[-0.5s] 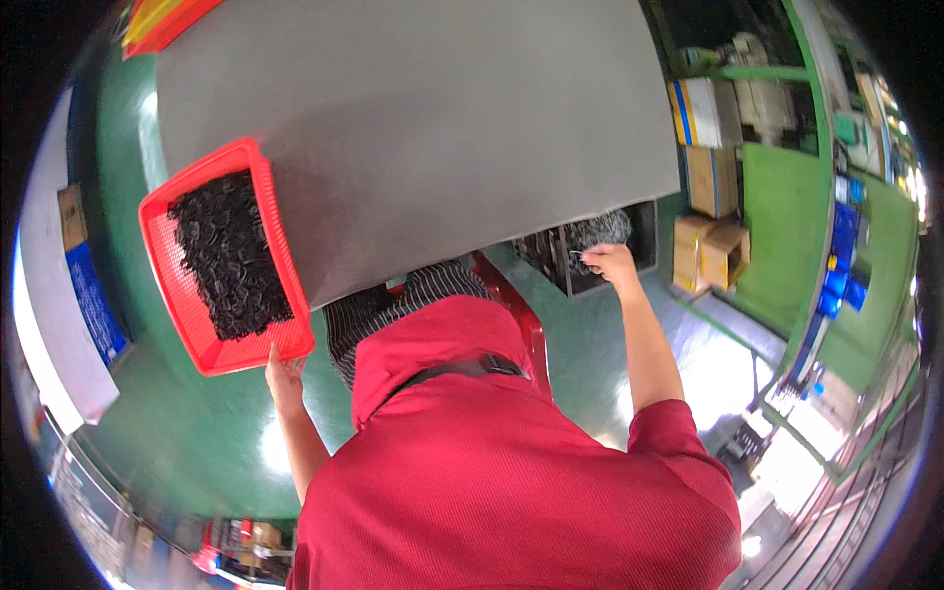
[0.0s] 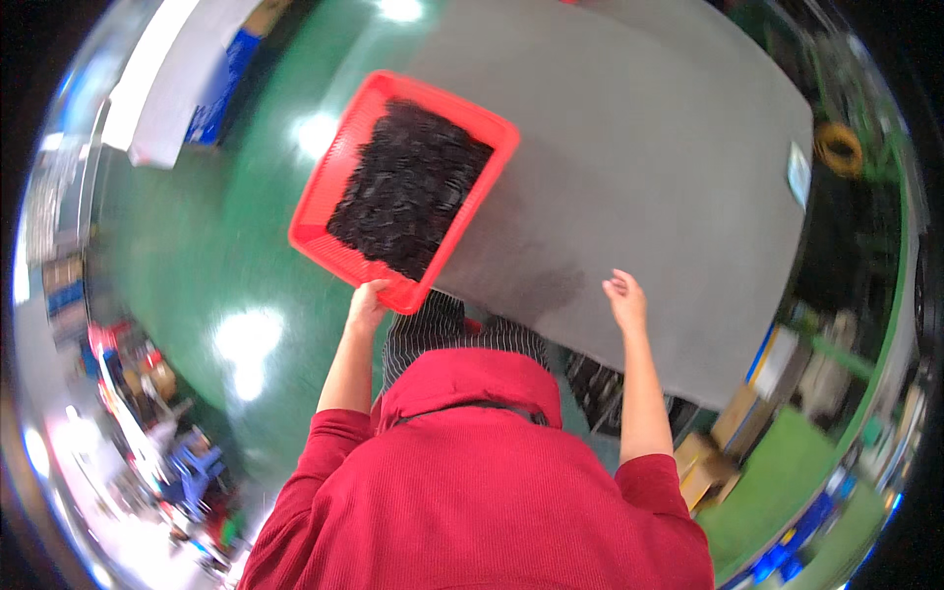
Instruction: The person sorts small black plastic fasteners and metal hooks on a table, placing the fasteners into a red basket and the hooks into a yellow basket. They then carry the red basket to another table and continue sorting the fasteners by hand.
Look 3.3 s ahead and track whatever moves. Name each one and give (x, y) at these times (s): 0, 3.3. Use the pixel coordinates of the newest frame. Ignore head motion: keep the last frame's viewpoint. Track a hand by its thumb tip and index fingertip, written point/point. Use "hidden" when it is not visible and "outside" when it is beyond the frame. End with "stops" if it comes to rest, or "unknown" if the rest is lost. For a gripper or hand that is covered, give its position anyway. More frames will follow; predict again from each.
red plastic basket: (403, 192) (142, 244)
load of black plastic buckles: (409, 187) (144, 244)
right hand: (603, 288)/(618, 272) (135, 152)/(136, 155)

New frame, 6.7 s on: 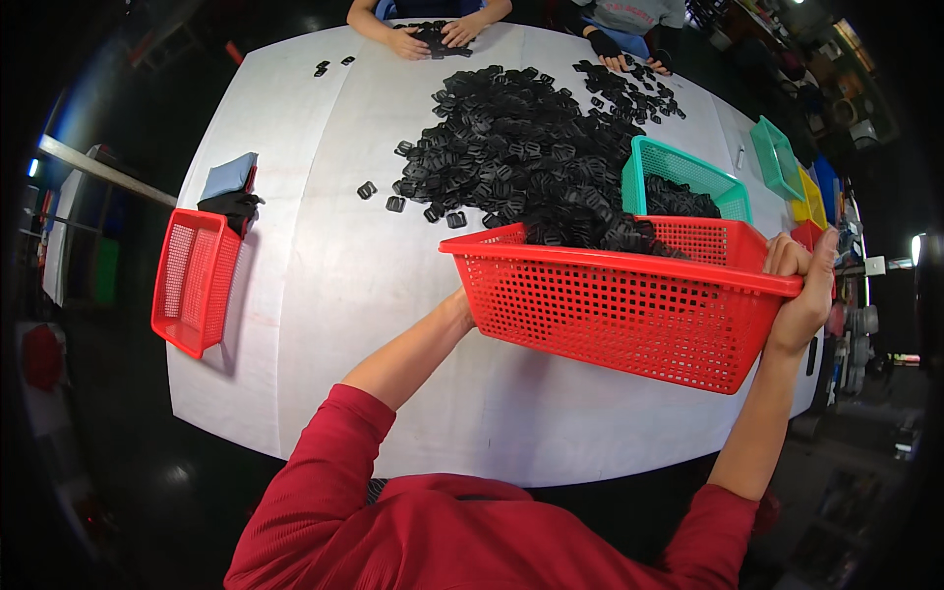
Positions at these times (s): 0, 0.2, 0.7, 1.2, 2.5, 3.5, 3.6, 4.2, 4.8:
red plastic basket: (619, 302) (622, 288) (635, 209) (618, 152) (512, 146) (701, 510) (713, 499) (757, 366) (785, 289)
load of black plastic buckles: (590, 229) (572, 209) (505, 205) stops
right hand: (833, 233)/(796, 288) (833, 183)/(803, 247) (755, 27)/(774, 99) outside (279, 39)/(352, 26) (789, 498)/(818, 476) (793, 482)/(821, 461) (720, 386)/(749, 362) (769, 315)/(776, 302)

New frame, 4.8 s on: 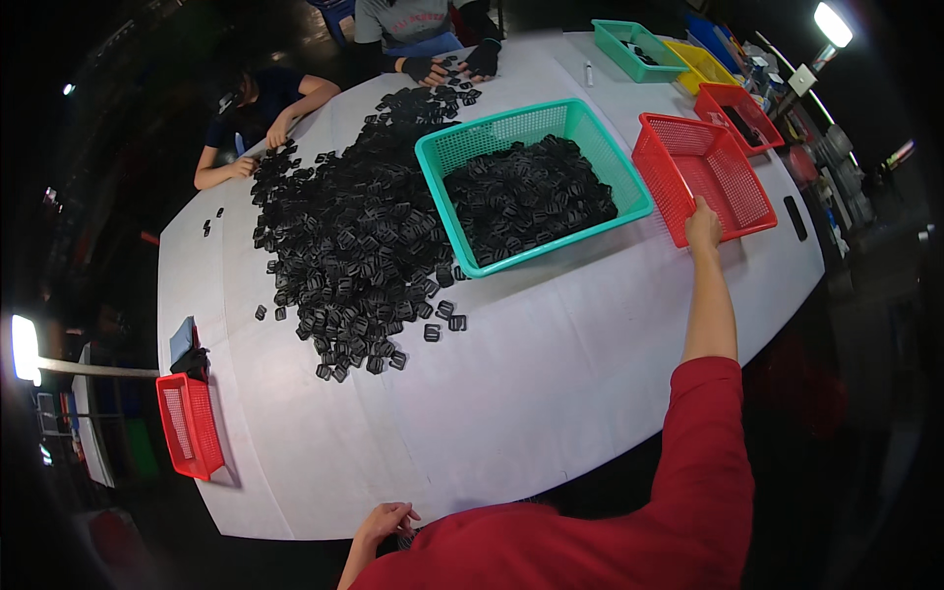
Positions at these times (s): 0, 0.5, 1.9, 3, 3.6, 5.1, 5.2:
red plastic basket: (704, 177) (690, 160) stops
red plastic basket: (189, 426) (189, 426) (189, 426) (180, 450) (446, 550) (466, 543) (466, 543)
left hand: (407, 505)/(416, 519) (406, 554)/(411, 563) (442, 541)/(441, 539) (224, 511)/(217, 510) outside/(378, 589) (308, 316)/(285, 304) (312, 300)/(291, 287)
right hand: (694, 218)/(696, 198) (686, 255)/(699, 228) (514, 529)/(524, 525) (508, 547)/(511, 538) (511, 543)/(506, 529) (438, 272)/(466, 239) (424, 271)/(453, 237)

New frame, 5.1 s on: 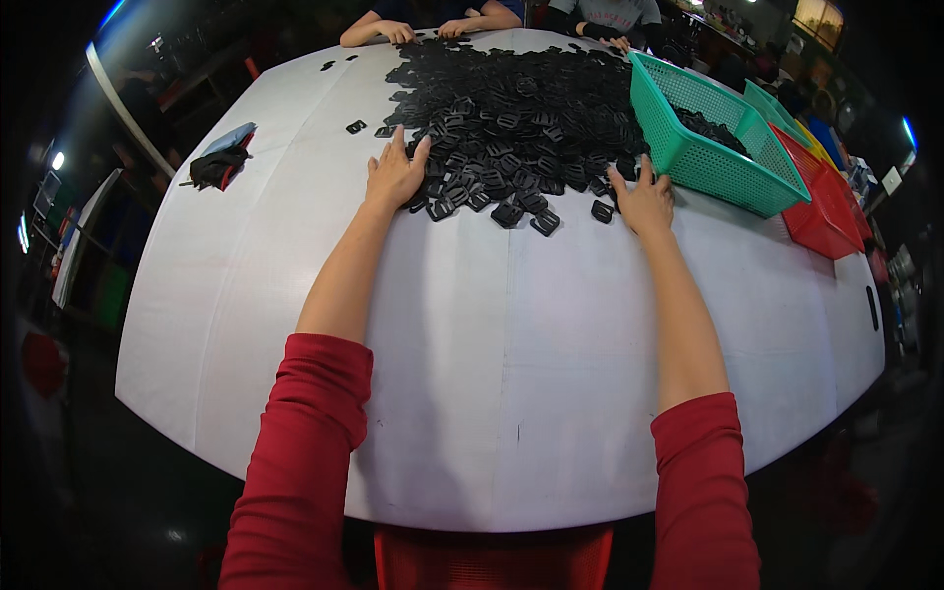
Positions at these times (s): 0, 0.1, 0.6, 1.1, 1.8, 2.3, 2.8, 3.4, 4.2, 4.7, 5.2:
small heap of black plastic buckles: (504, 177) (508, 175) (513, 193) (506, 273) (508, 324) stops
black plastic buckle: hidden hidden hidden hidden (526, 429) (465, 481) stops
black plastic buckle: hidden hidden hidden hidden (568, 434) (520, 478) stops
left hand: (426, 142)/(396, 130) (443, 129)/(414, 118) (499, 139)/(495, 135) (495, 265)/(497, 249) (520, 439)/(521, 411) (549, 418)/(557, 394) (569, 411)/(583, 391) (538, 387)/(544, 365) (457, 431)/(462, 411) (446, 454)/(440, 424) (426, 451)/(419, 425)
right hand: (608, 172)/(644, 160) (596, 162)/(632, 150) (529, 137)/(541, 132) (509, 269)/(517, 238) (560, 441)/(568, 422) (596, 419)/(605, 397) (598, 445)/(606, 428) (620, 382)/(622, 364) (584, 440)/(591, 420) (515, 426)/(516, 414) (460, 416)/(467, 395)

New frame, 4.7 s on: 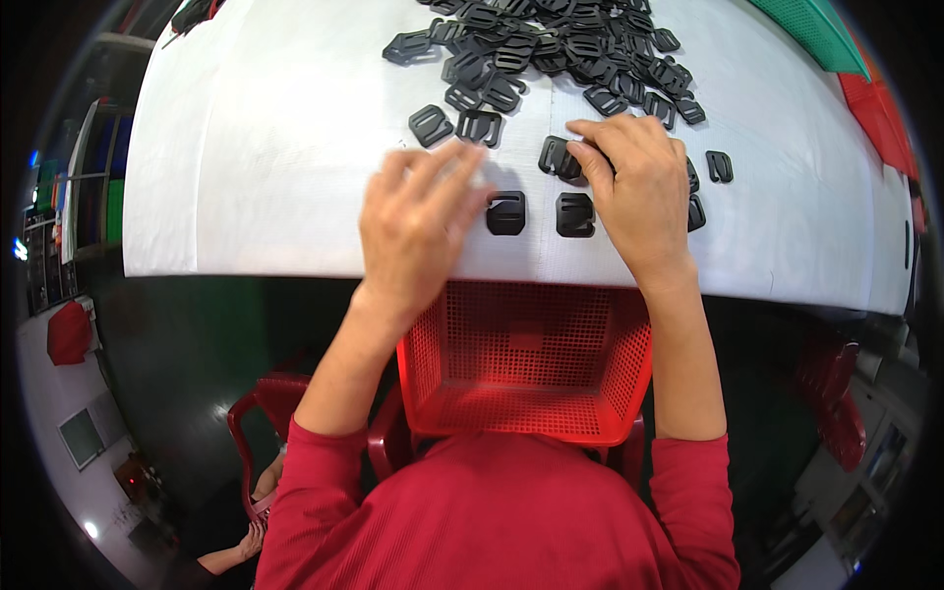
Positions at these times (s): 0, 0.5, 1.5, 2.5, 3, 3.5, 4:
left hand: (481, 188)/(475, 147) (457, 185)/(449, 151) (446, 158)/(456, 124) (501, 201)/(503, 127) (473, 194)/(470, 130) (526, 224)/(539, 144) (559, 214)/(567, 137)
right hand: (566, 154)/(567, 141) (500, 138)/(508, 117) (655, 200)/(658, 176) (659, 159)/(677, 130) (631, 117)/(634, 98) (658, 185)/(669, 149) (581, 188)/(594, 132)

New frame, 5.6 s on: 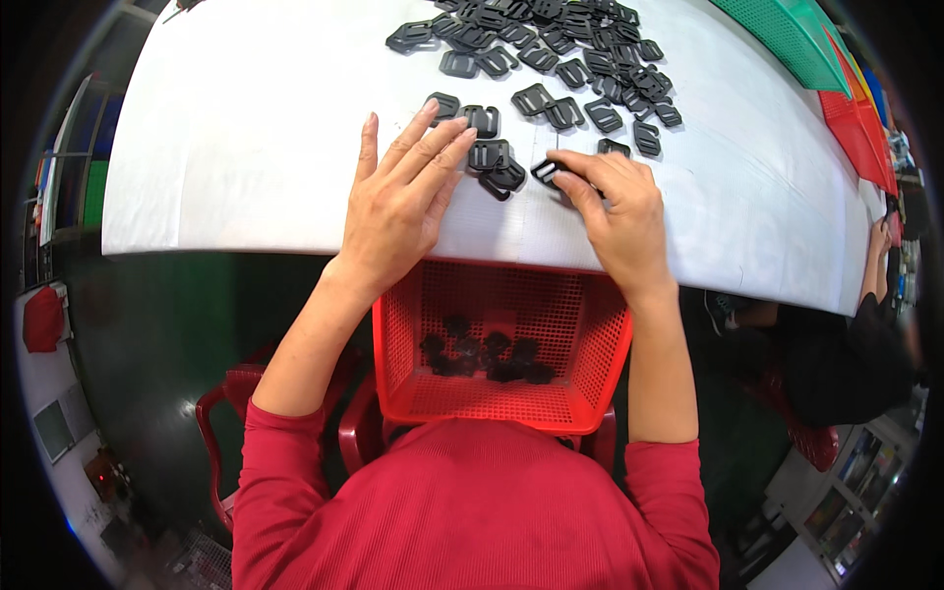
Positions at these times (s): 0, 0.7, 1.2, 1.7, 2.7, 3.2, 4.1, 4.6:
handful of black plastic buckles: (509, 147) (501, 146) (501, 146) (513, 149) (555, 154) (554, 154) (527, 211) (504, 345)
left hand: (456, 179)/(482, 137) (423, 124)/(431, 99) (459, 130)/(466, 92) (502, 195)/(517, 154) (587, 166)/(612, 151) (575, 141)/(585, 118) (511, 196)/(522, 178) (529, 231)/(547, 215)
right hand: (556, 182)/(555, 156) (556, 124)/(561, 103) (567, 108)/(561, 91) (549, 114)/(549, 100) (650, 152)/(651, 138) (608, 127)/(608, 107) (541, 203)/(550, 177) (648, 69)/(656, 53)

